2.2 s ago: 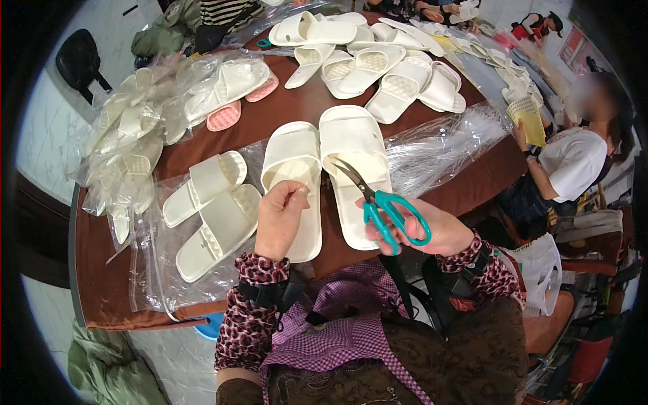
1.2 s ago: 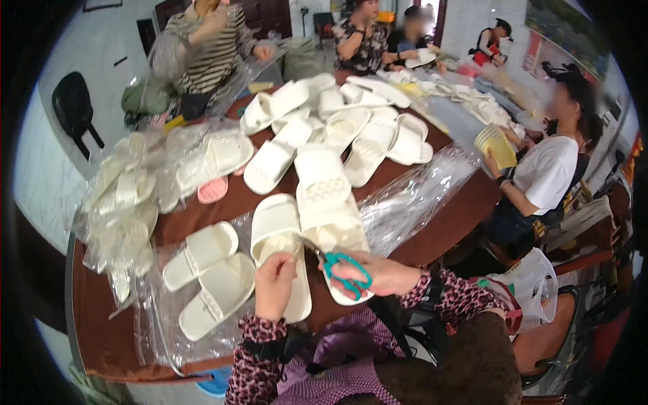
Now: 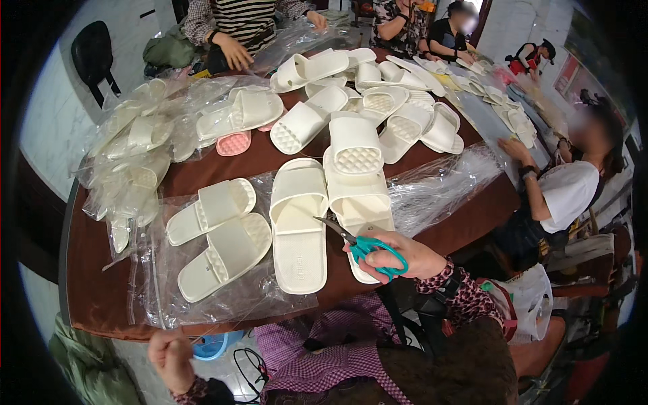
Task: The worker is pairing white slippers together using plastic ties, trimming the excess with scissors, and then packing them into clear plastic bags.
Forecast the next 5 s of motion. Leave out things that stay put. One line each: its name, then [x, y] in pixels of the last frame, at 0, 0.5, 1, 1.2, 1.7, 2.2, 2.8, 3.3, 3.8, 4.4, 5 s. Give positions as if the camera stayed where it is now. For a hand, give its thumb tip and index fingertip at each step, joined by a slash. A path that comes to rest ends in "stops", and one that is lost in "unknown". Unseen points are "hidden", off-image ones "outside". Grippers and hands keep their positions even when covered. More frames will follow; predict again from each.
teal-handled scissors: [364, 247] [375, 236] [381, 241] [382, 232] [400, 220] [428, 179] [411, 179] [406, 169] hidden hidden [417, 182]
pair of white massage slippers: [349, 140] [349, 140] [349, 140] [349, 140] [349, 140] [349, 140] [349, 140] [349, 140] [346, 139] [336, 80] [327, 131]
left hand: [175, 341]/[178, 343] [176, 375]/[177, 373] [184, 340]/[186, 340] [181, 347]/[179, 344] [176, 338]/[174, 334] [145, 364]/[141, 362] [234, 301]/[231, 281] [295, 282]/[297, 264] [304, 281]/[303, 263] stops
right hand: [371, 259]/[351, 253] [390, 238]/[372, 219] [390, 244]/[379, 217] [392, 239]/[378, 217] [409, 228]/[393, 212] [421, 187]/[425, 172] [411, 187]/[413, 173] [397, 176]/[404, 157] [361, 155]/[363, 130] [363, 86]/[363, 66] [374, 164]/[372, 145]

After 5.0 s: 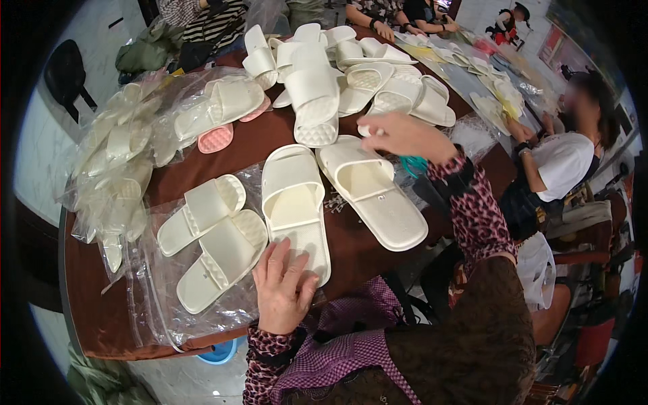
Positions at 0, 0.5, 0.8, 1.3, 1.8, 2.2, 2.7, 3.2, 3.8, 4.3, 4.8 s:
large white slipper with size sticker: [372, 190] [360, 203] [339, 215] [328, 217] stops
thin clear plastic tie: hidden hidden hidden hidden hidden hidden [405, 199] [340, 258] [272, 313] [301, 287] [314, 305]
left hand: [311, 278]/[304, 257] [317, 282]/[308, 258] [301, 284]/[294, 259] [293, 285]/[305, 266] [310, 289]/[321, 274] [306, 292]/[317, 274] [309, 293]/[319, 276] [319, 289]/[321, 272] [308, 299]/[305, 291] [217, 310]/[214, 283] [237, 268]/[232, 266]
right hand: [367, 144]/[362, 123] [374, 176]/[363, 156] [359, 193]/[344, 168] [408, 198]/[406, 191] [391, 206]/[390, 196] [399, 203]/[399, 197] [403, 200]/[406, 195] [347, 264]/[350, 262] [308, 328]/[296, 315] [352, 267]/[343, 257] [345, 310]/[328, 298]

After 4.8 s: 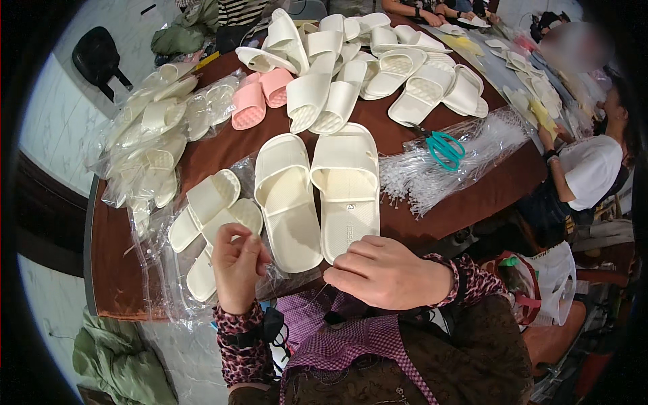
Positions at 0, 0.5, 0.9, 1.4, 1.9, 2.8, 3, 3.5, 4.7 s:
large white slipper: [287, 200] [287, 200] [288, 191] [290, 190] [287, 194] [287, 205] [287, 207] [288, 208] [307, 209]
thin clear plastic tie: [322, 278] [327, 198] [331, 183] [371, 122] [357, 124] [295, 147] [288, 150] [289, 152] [311, 125]
left hand: [254, 235]/[249, 234] [286, 209]/[285, 199] [298, 188]/[296, 181] [305, 186]/[301, 180] [317, 190]/[299, 173] [326, 198]/[305, 198] [323, 198]/[305, 197] [323, 198]/[305, 198] [306, 132]/[310, 135]
right hand: [352, 288]/[336, 273] [348, 211]/[344, 206] [362, 203]/[349, 189] [378, 111]/[378, 115] [358, 120]/[366, 125] [297, 146]/[298, 150] [292, 149]/[293, 154] [290, 152]/[291, 157] [324, 119]/[313, 124]

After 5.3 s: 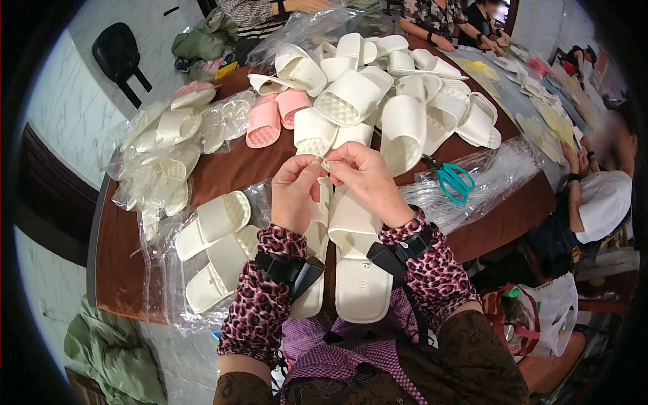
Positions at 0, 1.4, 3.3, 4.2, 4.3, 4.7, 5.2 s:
large white slipper: [314, 239] [314, 239] [300, 222] [415, 97] stops
large white slipper with size sticker: [360, 249] [360, 249] [362, 209] [442, 84] stops
thin clear plastic tie: [324, 163] [325, 164] [331, 86] hidden hidden hidden hidden
left hand: [316, 162]/[320, 161] [316, 164]/[321, 164] [254, 282]/[250, 267] [279, 308]/[275, 292] [275, 312]/[271, 293] [219, 204]/[215, 181] [165, 169]/[160, 163]
right hand: [332, 166]/[330, 165] [332, 167]/[331, 165] [331, 60]/[333, 64] [362, 131]/[354, 127] [344, 154]/[337, 149] [300, 208]/[292, 209] [308, 210]/[302, 213]

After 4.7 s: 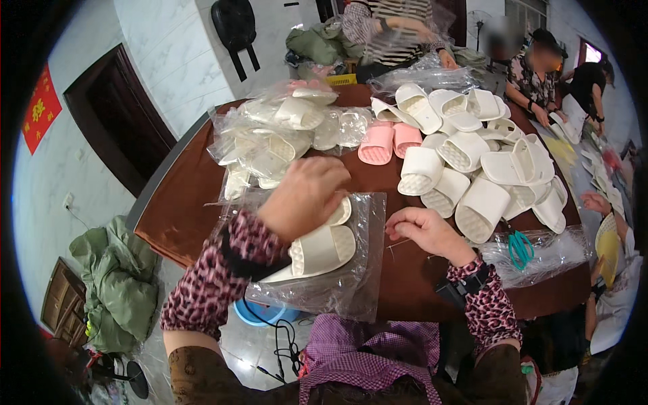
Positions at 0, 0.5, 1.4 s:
clear bag of white slippers: [261, 152] [262, 142] [322, 99]
left hand: [339, 196]/[342, 176] [271, 146]/[267, 139] [254, 26]/[264, 27]
right hand: [397, 227]/[389, 226] [399, 232]/[392, 233] [402, 218]/[398, 206]

